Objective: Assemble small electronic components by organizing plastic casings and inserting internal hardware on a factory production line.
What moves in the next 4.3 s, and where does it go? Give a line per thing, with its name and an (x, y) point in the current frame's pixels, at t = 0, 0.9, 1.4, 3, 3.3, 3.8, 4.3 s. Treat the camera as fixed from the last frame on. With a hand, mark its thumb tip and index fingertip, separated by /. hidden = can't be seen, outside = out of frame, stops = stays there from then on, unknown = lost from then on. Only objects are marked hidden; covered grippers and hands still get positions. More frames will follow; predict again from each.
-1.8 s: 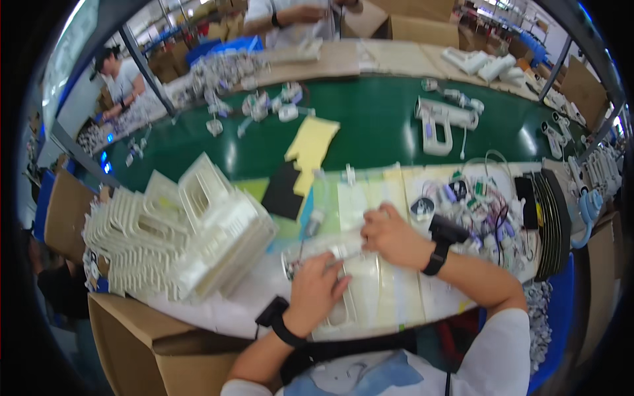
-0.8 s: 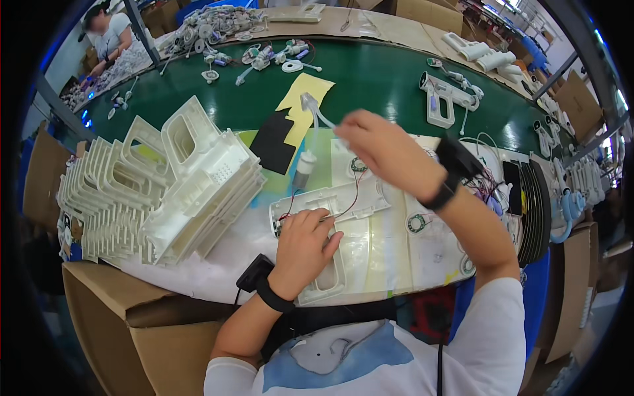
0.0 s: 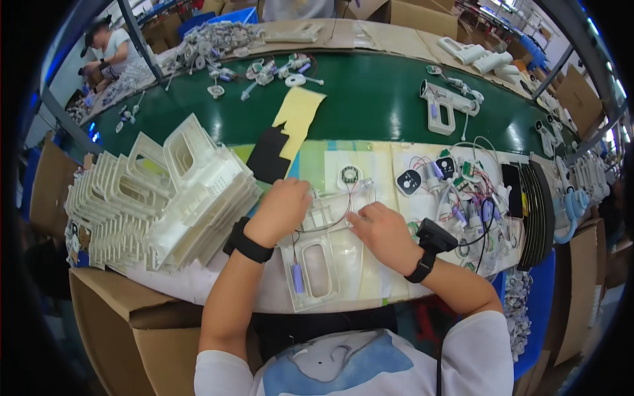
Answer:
white plastic gun-shaped casing half: (319, 226) (319, 226) (318, 222) (301, 223) (304, 219) (304, 220) (304, 215)
wired motor assembly with tube and round cap: (311, 196) (315, 214) (348, 178) (322, 180) (297, 210) stops
left hand: (305, 200)/(306, 189) (301, 228)/(307, 211) (350, 215)/(355, 189) (339, 217)/(334, 187) (339, 211)/(337, 186) (343, 207)/(349, 192) (343, 210)/(347, 194)
right hand: (356, 231)/(351, 217) (359, 223)/(351, 208) (364, 170)/(367, 156) (321, 172)/(318, 159) (345, 171)/(357, 165) (353, 177)/(366, 175) (354, 180)/(365, 179)

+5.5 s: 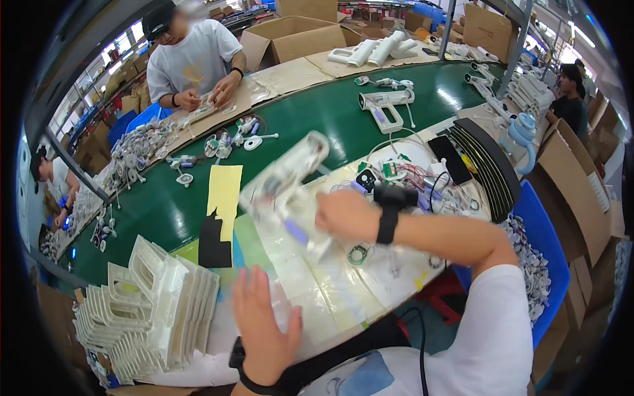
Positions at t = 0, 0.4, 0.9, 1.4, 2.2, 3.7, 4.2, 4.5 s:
white plastic gun-shaped casing half: (287, 190) (320, 124) (334, 123) stops
wired motor assembly with tube and round cap: (277, 184) (317, 116) (328, 116) stops
white plastic gun-shaped casing half: (168, 302) (168, 302) (170, 294) (172, 285) (360, 313) (285, 278) (281, 304) (287, 305)
wired motor assembly with battery and round cap: (383, 82) (383, 82) (390, 83) (388, 29) (298, 154) (270, 229) (257, 247) (264, 240)
left hand: (297, 311)/(267, 273) (313, 326)/(292, 298) (260, 347)/(257, 334) (186, 342)/(158, 318) (333, 305)/(315, 279) (279, 306)/(280, 285) (274, 282)/(253, 249) (276, 288)/(280, 260)
right hand: (317, 218)/(326, 208) (334, 149)/(336, 148) (373, 90)/(373, 78) (390, 43)/(390, 36) (288, 93)/(294, 108) (281, 255)/(270, 232) (277, 267)/(253, 242) (289, 274)/(270, 237)

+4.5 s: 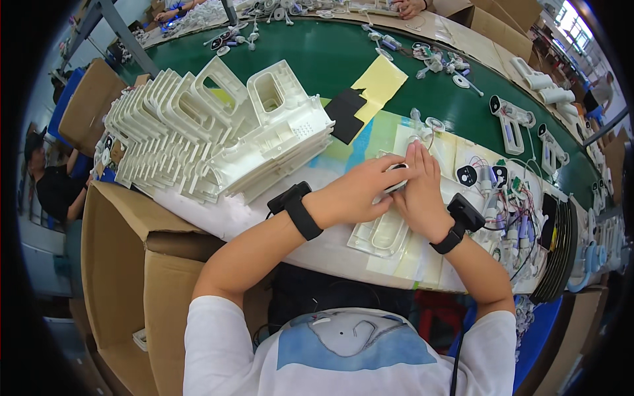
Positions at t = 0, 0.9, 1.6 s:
white plastic gun-shaped casing half: (388, 216) (374, 231) (374, 231)
left hand: (387, 194)/(420, 173) (388, 180)/(390, 166) (383, 177)/(386, 162)
right hand: (393, 191)/(411, 148) (351, 215)/(349, 193) (344, 249)/(337, 233)

